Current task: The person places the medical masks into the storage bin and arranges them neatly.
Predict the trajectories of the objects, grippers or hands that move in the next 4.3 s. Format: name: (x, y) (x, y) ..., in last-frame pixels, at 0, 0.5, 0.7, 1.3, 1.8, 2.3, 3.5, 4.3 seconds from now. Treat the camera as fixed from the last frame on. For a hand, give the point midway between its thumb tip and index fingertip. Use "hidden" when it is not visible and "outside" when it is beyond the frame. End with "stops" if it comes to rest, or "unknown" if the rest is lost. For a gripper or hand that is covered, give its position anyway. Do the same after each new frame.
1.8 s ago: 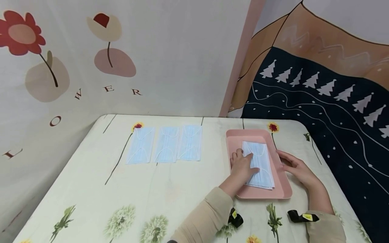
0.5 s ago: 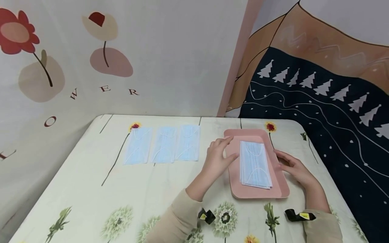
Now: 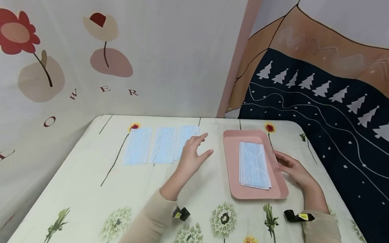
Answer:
left hand: (205, 142) (177, 144) (166, 145) (138, 140) (128, 139) (126, 142) (131, 145) (129, 143)

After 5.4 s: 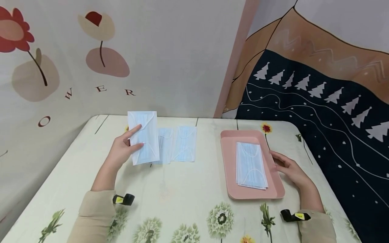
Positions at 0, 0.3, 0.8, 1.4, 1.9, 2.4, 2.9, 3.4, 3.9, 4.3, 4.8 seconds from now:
light blue medical mask: (143, 138) (150, 136) (167, 136) (190, 137) (212, 142) (232, 147) (247, 152) (252, 158) (252, 161) stops
left hand: (136, 135) (142, 133) (160, 134) (182, 136) (205, 140) (225, 144) (240, 148) (247, 152) (248, 156) (247, 158) (244, 160)

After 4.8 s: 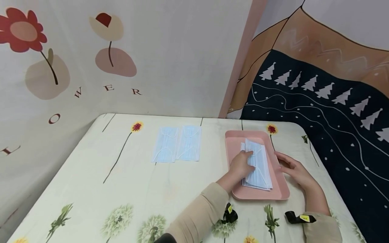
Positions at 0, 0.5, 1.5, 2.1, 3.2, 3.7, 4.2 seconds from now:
left hand: (248, 160) (247, 161) (245, 152) (231, 146) (188, 142) (167, 140) (157, 139)

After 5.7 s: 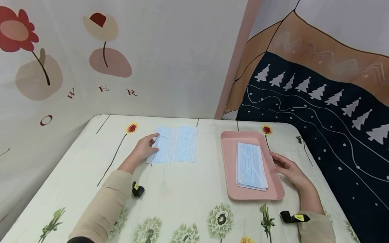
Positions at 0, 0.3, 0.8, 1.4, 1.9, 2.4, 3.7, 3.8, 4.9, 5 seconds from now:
light blue medical mask: (162, 146) (161, 146) (162, 146) (163, 146) (165, 145) (175, 144) (222, 149) (225, 149) (251, 157) (252, 158)
left hand: (152, 142) (153, 142) (153, 142) (154, 143) (156, 142) (166, 140) (213, 145) (216, 146) (244, 151) (245, 151)

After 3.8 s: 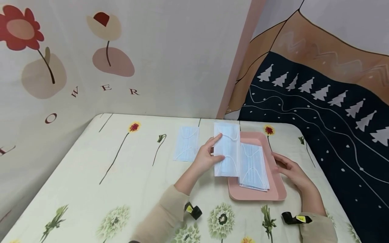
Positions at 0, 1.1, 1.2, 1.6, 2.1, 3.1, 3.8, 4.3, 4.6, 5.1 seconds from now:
light blue medical mask: (227, 149) (252, 157) (254, 158) (255, 161) (255, 164) stops
left hand: (218, 145) (245, 151) (247, 151) (248, 155) (244, 158) (245, 158) (236, 152) (213, 142) (197, 138) (180, 136)

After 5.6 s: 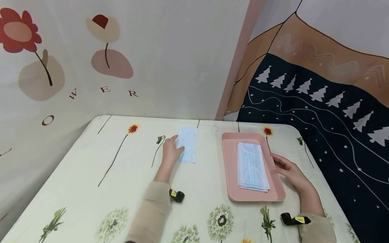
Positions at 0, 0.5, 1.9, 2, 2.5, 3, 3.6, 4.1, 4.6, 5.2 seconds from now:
light blue medical mask: (187, 145) (187, 145) (189, 146) (189, 146) (190, 146) (194, 139) (201, 135) (217, 138) (235, 147) (251, 160)
left hand: (175, 141) (175, 140) (178, 140) (178, 140) (180, 138) (183, 133) (191, 131) (207, 133) (225, 142) (241, 153)

